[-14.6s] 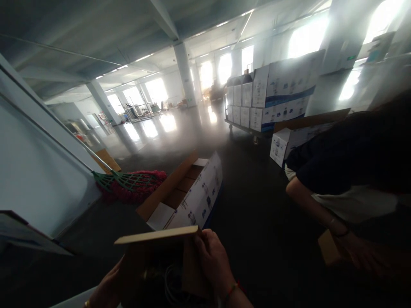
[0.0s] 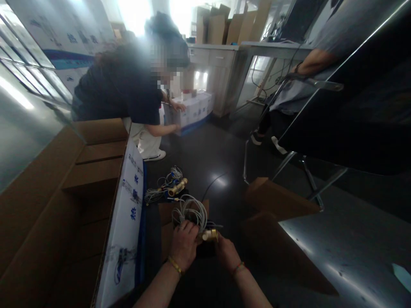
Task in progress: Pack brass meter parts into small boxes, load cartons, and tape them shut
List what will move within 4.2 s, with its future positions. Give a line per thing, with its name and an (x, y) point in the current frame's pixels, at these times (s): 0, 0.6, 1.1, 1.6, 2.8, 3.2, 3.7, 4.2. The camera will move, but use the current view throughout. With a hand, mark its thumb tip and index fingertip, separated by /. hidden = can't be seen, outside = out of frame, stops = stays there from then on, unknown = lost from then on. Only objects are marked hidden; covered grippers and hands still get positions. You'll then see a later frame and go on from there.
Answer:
small brown cardboard box: (183, 233) (183, 233) (183, 237) (182, 240) (178, 248) (169, 256) (174, 248) (175, 247)
brass meter with coiled cable: (204, 234) (186, 241) (194, 234) (193, 241) (181, 252) (178, 255) (178, 253) hidden
left hand: (196, 238)/(199, 233) (180, 252)/(184, 240) (189, 243)/(193, 234) (185, 244)/(190, 237) (177, 275)/(181, 270) (180, 271)/(186, 262) (181, 266)/(178, 246) (184, 260)/(172, 234)
right hand: (217, 242)/(211, 230) (217, 239)/(212, 227) (214, 244)/(209, 231) (212, 246)/(206, 236) (209, 226)/(210, 236) (194, 234)/(190, 242) (181, 256)/(184, 251) (184, 245)/(185, 245)

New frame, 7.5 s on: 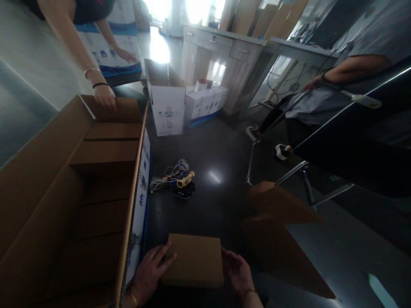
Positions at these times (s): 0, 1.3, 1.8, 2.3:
small brown cardboard box: (193, 261) (193, 254) (185, 245) (190, 218)
large white and blue carton: (93, 201) (93, 201) (93, 201) (12, 232)
left hand: (157, 263)/(176, 253) (179, 281)/(186, 255) (101, 204)/(76, 155) (92, 206)/(109, 185)
right hand: (235, 251)/(222, 252) (198, 280)/(192, 257) (192, 253)/(181, 242) (191, 229)/(190, 208)

